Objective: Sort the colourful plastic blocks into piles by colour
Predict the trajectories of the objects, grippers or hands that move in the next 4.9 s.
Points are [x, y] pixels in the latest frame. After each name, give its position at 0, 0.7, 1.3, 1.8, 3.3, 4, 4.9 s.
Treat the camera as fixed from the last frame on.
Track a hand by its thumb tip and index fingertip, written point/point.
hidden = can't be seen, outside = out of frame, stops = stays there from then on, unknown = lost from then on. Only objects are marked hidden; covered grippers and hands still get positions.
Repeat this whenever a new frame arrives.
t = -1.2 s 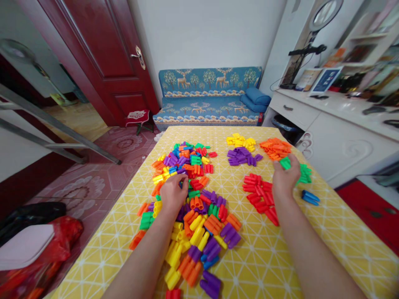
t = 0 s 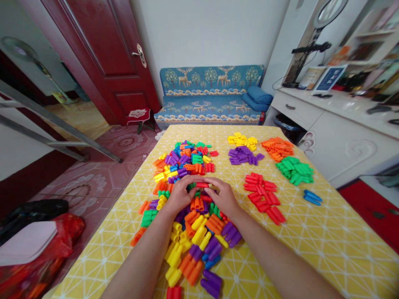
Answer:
red plastic block: [202, 184] [218, 176] [246, 177] stops
orange plastic block: hidden hidden hidden [201, 176] [220, 175] [215, 175] [257, 146]
orange plastic block: hidden hidden hidden [191, 168] [195, 182] [196, 182] [198, 185]
left hand: [199, 187]/[204, 181] [199, 186]/[203, 184] [197, 184]/[201, 184] [194, 181]/[199, 170] [192, 177]/[196, 178] [195, 184]/[197, 180] [203, 189]/[198, 184]
right hand: [206, 188]/[202, 179] [216, 181]/[215, 174] [244, 180]/[242, 176] [204, 183]/[196, 173] [221, 178]/[215, 171] [219, 180]/[217, 178] [254, 151]/[259, 147]

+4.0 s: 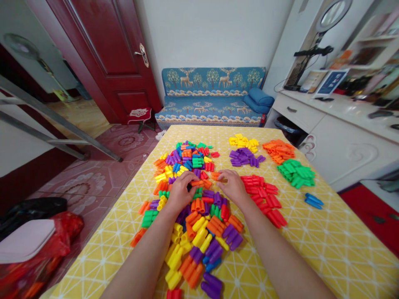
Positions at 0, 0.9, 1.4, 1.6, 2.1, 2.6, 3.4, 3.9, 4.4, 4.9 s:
orange plastic block: [216, 176] [258, 148] [282, 144] [279, 144] hidden hidden hidden hidden hidden hidden
orange plastic block: [207, 184] [207, 184] [207, 184] [207, 184] [208, 183] [211, 188] [271, 145] [285, 147] hidden hidden
bunch of mixed-colour blocks: [219, 229] [219, 229] [219, 229] [219, 229] [219, 229] [219, 229] [219, 229] [219, 229] [218, 228] [207, 216]
left hand: [196, 184]/[199, 182] [204, 190]/[199, 185] [203, 189]/[199, 184] [202, 188]/[199, 184] [200, 187]/[202, 185] [196, 184]/[198, 181] [197, 183]/[198, 180] [196, 182]/[197, 180] [196, 183]/[197, 179] [193, 178]/[194, 174]
right hand: [220, 182]/[219, 180] [256, 153]/[260, 149] [282, 147]/[282, 144] [277, 148]/[277, 144] [211, 189]/[206, 181] [209, 191]/[207, 189] [270, 145]/[274, 145] [284, 142]/[284, 142] [219, 214]/[215, 197] [213, 224]/[212, 193]

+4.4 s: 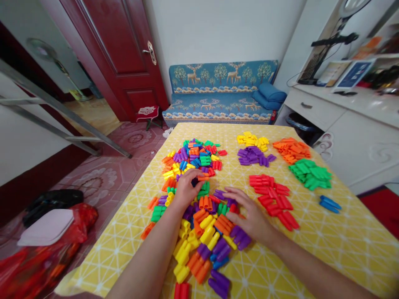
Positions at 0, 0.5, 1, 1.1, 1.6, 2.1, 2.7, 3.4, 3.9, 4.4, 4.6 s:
bunch of mixed-colour blocks: [226, 227] [214, 215] [206, 206] [206, 206] [207, 201] [209, 208] stops
small red plastic block: [223, 153] [223, 153] [223, 153] [223, 153] [223, 153] [219, 159] [215, 170] [227, 181] [258, 176] stops
red plastic block: [216, 165] [216, 165] [216, 165] [216, 165] [216, 165] hidden hidden [208, 176] [208, 176] [210, 178] [214, 179]
left hand: [203, 181]/[205, 177] [201, 176]/[201, 172] [203, 177]/[204, 175] [202, 177]/[204, 174] [197, 157]/[203, 160] [230, 165]/[230, 156] [211, 177]/[219, 181] [205, 179]/[214, 172] [206, 177]/[211, 172] [208, 180]/[214, 172] [212, 179]/[217, 176]
right hand: [227, 214]/[222, 196] [221, 223]/[220, 192] [208, 204]/[208, 182] [208, 207]/[206, 184] [220, 188]/[218, 180] [225, 186]/[219, 181] [226, 184]/[221, 180] [226, 184]/[226, 180] [273, 185]/[255, 177] [267, 185]/[259, 175] [234, 182]/[229, 179]

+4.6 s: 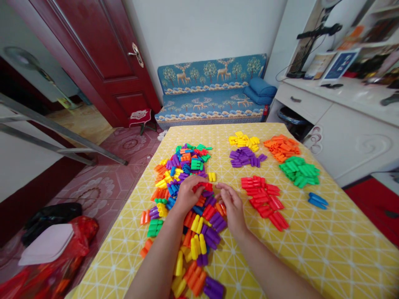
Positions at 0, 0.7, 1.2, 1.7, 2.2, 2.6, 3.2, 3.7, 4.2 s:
red plastic block: [205, 187] [211, 192] [242, 177] [246, 182] [246, 183] hidden hidden hidden hidden
yellow plastic block: [213, 177] [213, 177] [213, 177] [213, 177] [213, 180] [216, 182] [217, 165] [226, 142] [229, 143]
left hand: [203, 186]/[208, 183] [206, 190]/[213, 194] [207, 186]/[211, 186] [210, 188]/[211, 183] [210, 188]/[207, 189] [210, 189]/[209, 185] [210, 187]/[210, 186] [210, 187]/[209, 186] [208, 189]/[208, 176]
right hand: [224, 189]/[219, 185] [209, 200]/[212, 185] [239, 182]/[243, 174] [252, 181]/[256, 174] [216, 183]/[209, 176] [222, 180]/[219, 176] [221, 169]/[216, 164] [226, 149]/[225, 147] [211, 184]/[207, 176]

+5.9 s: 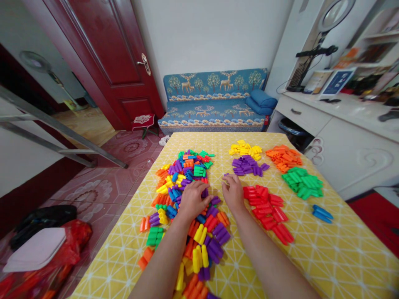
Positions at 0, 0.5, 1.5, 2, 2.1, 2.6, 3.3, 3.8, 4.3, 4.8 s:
purple plastic block: [225, 178] [229, 166] [229, 166] [229, 166] [229, 166] [229, 166] [229, 166] hidden hidden hidden
purple plastic block: [205, 194] [204, 193] [213, 192] [227, 181] [228, 177] [239, 173] [239, 173] hidden hidden hidden
green plastic block: [199, 171] [199, 171] [199, 171] [199, 171] [199, 171] [199, 171] [199, 171] [200, 170] [203, 179] [208, 186]
left hand: [213, 196]/[211, 187] [213, 196]/[211, 188] [211, 192]/[211, 190] [210, 193]/[210, 192] [210, 193]/[210, 192] [210, 193]/[210, 192] [209, 193]/[210, 189] [211, 188]/[207, 170] [205, 183]/[206, 178] [206, 191]/[210, 181]
right hand: [225, 183]/[221, 178] [221, 180]/[222, 167] [215, 196]/[210, 189] [219, 187]/[220, 192] [219, 187]/[220, 184] [221, 187]/[217, 184] [219, 189]/[215, 187] [220, 187]/[215, 187] [216, 187]/[215, 186] [211, 193]/[209, 183]

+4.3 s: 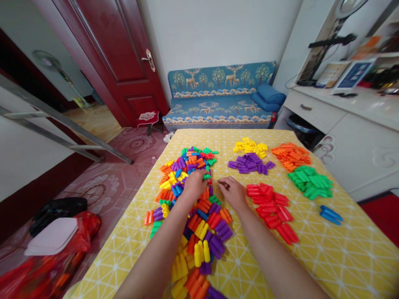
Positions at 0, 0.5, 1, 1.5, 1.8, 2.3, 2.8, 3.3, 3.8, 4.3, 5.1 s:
green plastic block: [206, 176] [211, 183] [232, 176] [290, 181] [289, 183] [289, 181] stops
red plastic block: [288, 233] [288, 233] [288, 233] hidden hidden hidden [307, 241] [274, 212] hidden hidden hidden
left hand: [208, 180]/[209, 176] [209, 189]/[214, 178] [218, 195]/[218, 187] [216, 193]/[217, 189] [215, 193]/[217, 189] [215, 193]/[217, 189] [216, 192]/[216, 188] [215, 193]/[217, 189] [211, 192]/[216, 186] [205, 183]/[202, 169] [207, 184]/[210, 179]
right hand: [220, 184]/[218, 183] [214, 190]/[212, 181] [238, 177]/[238, 172] [294, 181]/[296, 181] [299, 181]/[302, 178] [273, 177]/[272, 175] [310, 236]/[310, 216] [267, 207]/[264, 195] [244, 196]/[241, 189] [208, 192]/[209, 172] [210, 186]/[209, 177]

